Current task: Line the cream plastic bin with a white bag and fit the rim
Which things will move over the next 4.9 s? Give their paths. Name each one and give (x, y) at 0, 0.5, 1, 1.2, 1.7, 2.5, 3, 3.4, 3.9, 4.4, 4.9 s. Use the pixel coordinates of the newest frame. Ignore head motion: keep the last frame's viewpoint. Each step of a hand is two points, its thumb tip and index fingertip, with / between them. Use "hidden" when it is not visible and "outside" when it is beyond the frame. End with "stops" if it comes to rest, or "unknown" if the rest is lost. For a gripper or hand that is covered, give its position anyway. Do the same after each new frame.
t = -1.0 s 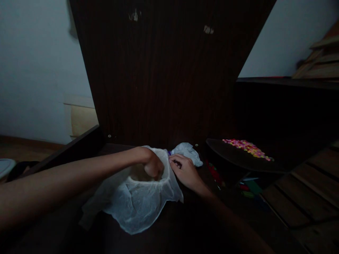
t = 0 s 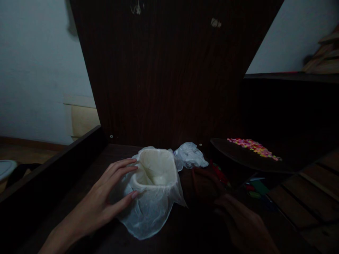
brown square bin rim: (207, 185) (157, 164) (151, 166) (154, 167) (154, 167) (154, 167) (155, 169) (155, 169) (155, 168) (156, 167) (162, 152)
left hand: (135, 191)/(140, 170) (133, 183)/(136, 156) (137, 175)/(141, 154) (142, 172)/(145, 150) (142, 177)/(145, 152) (146, 183)/(146, 154) (149, 192)/(146, 155) (150, 195)/(146, 152) (152, 195)/(145, 147) (155, 192)/(147, 146) (139, 210)/(138, 137)
right hand: (221, 207)/(213, 206) (164, 187)/(162, 191) (165, 171)/(162, 162) (165, 172)/(165, 146) (162, 183)/(165, 149) (164, 199)/(163, 149) (164, 200)/(164, 148) (165, 200)/(165, 147) (164, 200)/(164, 147) (163, 193)/(164, 149) (165, 179)/(174, 138)

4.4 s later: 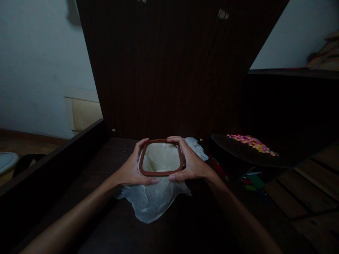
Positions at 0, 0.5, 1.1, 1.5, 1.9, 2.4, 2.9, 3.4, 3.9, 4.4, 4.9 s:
white plastic bag: (154, 183) (151, 184) (151, 184) (151, 184) (151, 184) (152, 181) (152, 181) (156, 175) (156, 173) (158, 171) (160, 174)
brown square bin rim: (161, 157) (168, 141) (145, 147) (151, 160) (166, 151) (163, 155) stops
left hand: (158, 182)/(151, 139) (146, 195)/(143, 130) (142, 129)/(138, 115) (157, 134)/(164, 125) (159, 130)/(158, 126) (155, 163)/(157, 139) (154, 171)/(157, 143) (152, 174)/(154, 140) (152, 171)/(155, 140) (151, 167)/(154, 139) (152, 170)/(154, 141)
right hand: (167, 182)/(167, 142) (169, 168)/(178, 131) (159, 172)/(163, 147) (184, 165)/(169, 168) (181, 168)/(169, 170) (170, 175)/(160, 175) (172, 166)/(172, 144) (171, 177)/(172, 145) (171, 180)/(171, 144) (171, 181)/(173, 145) (171, 184)/(173, 146)

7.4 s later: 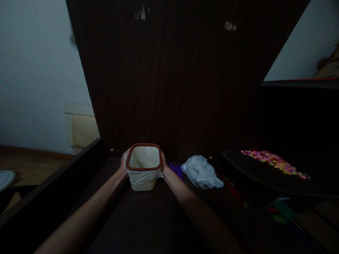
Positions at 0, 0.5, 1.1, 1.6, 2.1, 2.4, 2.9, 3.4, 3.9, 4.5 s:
left hand: (135, 144)/(138, 143) (117, 138)/(123, 138) (150, 163)/(152, 163) (155, 203)/(162, 195) (160, 227)/(166, 204) (158, 230)/(166, 204) (157, 231)/(167, 205) unknown

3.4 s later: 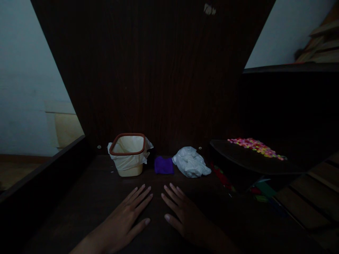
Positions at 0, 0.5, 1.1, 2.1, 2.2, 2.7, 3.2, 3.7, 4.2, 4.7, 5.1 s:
cream plastic bin: (129, 155) (129, 155) (129, 155) (129, 155) (129, 155) (130, 161) (145, 201) (160, 211) (158, 212) (156, 208) (153, 210)
white plastic bag: (129, 153) (129, 153) (129, 153) (129, 153) (129, 153) (133, 156) (145, 204) (158, 222) (156, 224) (154, 215) (153, 217)
brown square bin rim: (128, 144) (128, 144) (128, 144) (128, 144) (128, 144) (129, 147) (145, 185) (159, 205) (159, 205) (156, 203) (153, 207)
right hand: (165, 218)/(160, 196) (165, 219)/(160, 196) (165, 218)/(160, 196) (166, 217)/(160, 195) (166, 217)/(161, 195) (165, 217)/(161, 195) (188, 185)/(180, 166) (193, 224)/(165, 163) (185, 248)/(163, 161) (177, 249)/(154, 167) (171, 251)/(159, 175)

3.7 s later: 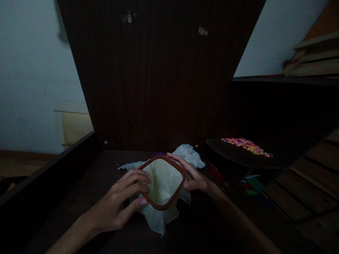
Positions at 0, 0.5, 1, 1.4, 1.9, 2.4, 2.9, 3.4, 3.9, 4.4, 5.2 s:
cream plastic bin: (161, 188) (159, 190) (157, 189) (155, 190) (157, 192) stops
white plastic bag: (160, 192) (159, 195) (157, 191) (156, 191) (159, 194) (153, 193) (161, 189) (161, 183) (157, 177) (150, 169) (178, 204)
brown square bin rim: (161, 182) (160, 184) (158, 183) (156, 185) (183, 163) (208, 201) (202, 207) (202, 204) (194, 206) (197, 209) hidden
left hand: (144, 199)/(151, 198) (145, 219)/(136, 164) (161, 216)/(143, 168) (162, 215)/(145, 172) (154, 218)/(140, 172) (135, 217)/(129, 167) (137, 176)/(146, 177) (141, 145)/(143, 144) (137, 122)/(137, 121) (124, 112)/(123, 112) (175, 208)/(179, 176)
right hand: (186, 193)/(165, 154) (180, 212)/(164, 153) (174, 212)/(157, 156) (169, 214)/(160, 162) (190, 193)/(187, 147) (215, 232)/(206, 183) (206, 235)/(199, 190) (206, 233)/(200, 190) (195, 228)/(187, 182) (204, 230)/(194, 188) (197, 238)/(184, 193)

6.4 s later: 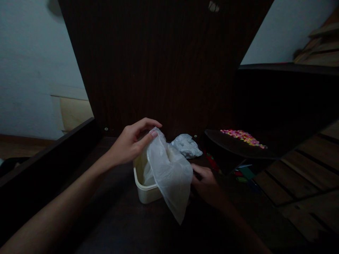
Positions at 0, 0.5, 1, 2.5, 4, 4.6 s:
white plastic bag: (168, 171) (171, 164) (153, 140) (145, 126) (135, 140) (136, 136)
left hand: (160, 133)/(162, 128) (179, 163)/(183, 129) (148, 120)/(152, 116) (148, 126)/(150, 120) (136, 144)/(132, 142) (133, 142)/(133, 136)
right hand: (184, 171)/(183, 178) (189, 141)/(184, 146) (149, 166)/(148, 122) (140, 125)/(139, 121) (177, 129)/(175, 130) (182, 141)/(180, 137)

